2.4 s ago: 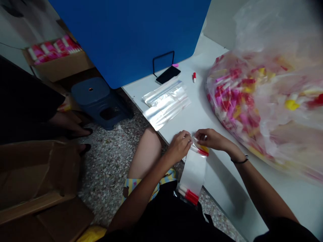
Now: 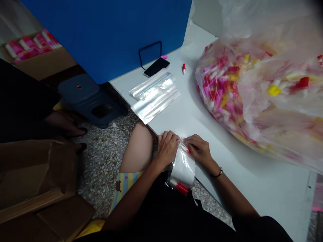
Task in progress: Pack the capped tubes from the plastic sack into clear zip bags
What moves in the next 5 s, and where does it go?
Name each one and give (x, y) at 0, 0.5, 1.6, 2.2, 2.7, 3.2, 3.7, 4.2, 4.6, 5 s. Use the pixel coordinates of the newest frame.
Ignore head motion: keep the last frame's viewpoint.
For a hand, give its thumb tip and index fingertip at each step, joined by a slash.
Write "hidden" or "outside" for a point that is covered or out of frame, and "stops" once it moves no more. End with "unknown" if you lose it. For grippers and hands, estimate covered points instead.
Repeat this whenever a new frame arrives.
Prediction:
clear zip bag with capped tubes: (183, 168) (181, 168) (180, 168) (180, 154) (184, 149) (188, 144) (184, 148) (186, 155) (184, 157) (186, 170)
left hand: (179, 140)/(179, 141) (178, 139)/(178, 140) (177, 138)/(177, 139) (189, 139)/(187, 130) (212, 159)/(215, 138) (212, 163)/(222, 141) (211, 164)/(224, 144) (209, 149)/(211, 149) (208, 140)/(205, 140) (182, 153)/(181, 155)
right hand: (188, 143)/(184, 144) (182, 143)/(181, 140) (183, 143)/(182, 141) (190, 133)/(190, 134) (214, 142)/(214, 142) (219, 151)/(216, 147) (213, 153)/(208, 150) (208, 153)/(208, 154) (210, 150)/(210, 150) (203, 165)/(199, 167)

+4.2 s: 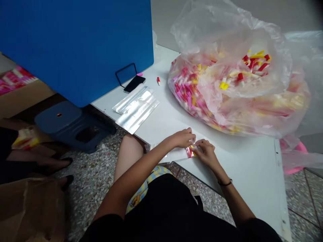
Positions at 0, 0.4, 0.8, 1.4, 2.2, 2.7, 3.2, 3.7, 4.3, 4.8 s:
clear zip bag with capped tubes: (174, 154) (173, 156) (167, 160) (167, 132) (159, 139) (203, 110) (185, 122) (180, 116) (175, 119) (174, 124)
left hand: (192, 143)/(194, 143) (188, 135)/(187, 136) (161, 147)/(161, 149) (117, 152)/(120, 144) (157, 111)/(148, 129) (127, 122)/(128, 117) (178, 108)/(177, 101) (171, 103)/(166, 113) (169, 117)/(169, 118) (170, 147)/(163, 126)
right hand: (191, 147)/(193, 148) (192, 144)/(194, 144) (178, 152)/(176, 155) (178, 115)/(180, 118) (167, 122)/(184, 127) (212, 93)/(229, 106) (201, 103)/(224, 113) (184, 106)/(185, 105) (178, 105)/(177, 110) (180, 126)/(181, 120)

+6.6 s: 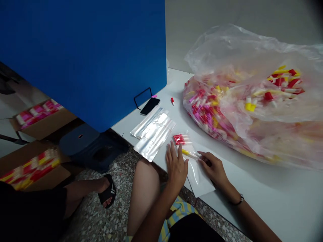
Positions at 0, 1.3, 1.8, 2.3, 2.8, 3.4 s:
clear zip bag with capped tubes: (193, 163) (192, 160) (193, 160) (192, 157) (191, 155) (217, 161)
left hand: (185, 158)/(182, 145) (195, 172)/(196, 158) (198, 164)/(197, 152) (199, 165)/(192, 151) (207, 184)/(195, 156) (215, 170)/(213, 152)
right hand: (200, 159)/(198, 154) (202, 158)/(201, 155) (201, 158)/(201, 155) (198, 149)/(199, 149) (197, 148)/(199, 146) (238, 146)/(227, 144)

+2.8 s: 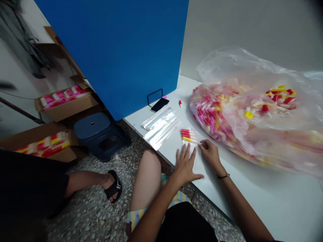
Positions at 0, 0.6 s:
clear zip bag with capped tubes: (192, 149) (214, 145)
left hand: (203, 174)/(196, 149) (212, 151)/(212, 139)
right hand: (198, 143)/(200, 143) (232, 140)/(224, 139)

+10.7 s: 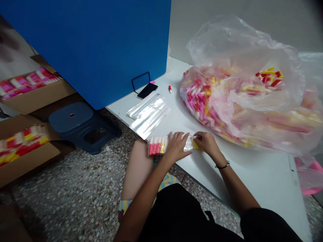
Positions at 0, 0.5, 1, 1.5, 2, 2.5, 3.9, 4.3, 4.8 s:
yellow-capped white tubes: (195, 143) (194, 143) (193, 143) (193, 142) (192, 142) (193, 143) (196, 149) stops
left hand: (192, 152)/(189, 134) (192, 152)/(189, 135) (192, 151)/(187, 135) (194, 152)/(186, 134) (194, 151)/(186, 134) (195, 151)/(183, 133) (192, 147)/(193, 133) (191, 161)/(192, 138) (193, 158)/(192, 139)
right hand: (195, 139)/(193, 138) (196, 139)/(193, 138) (193, 141)/(192, 138) (194, 141)/(192, 137) (193, 140)/(192, 133) (194, 141)/(193, 134) (196, 145)/(196, 140) stops

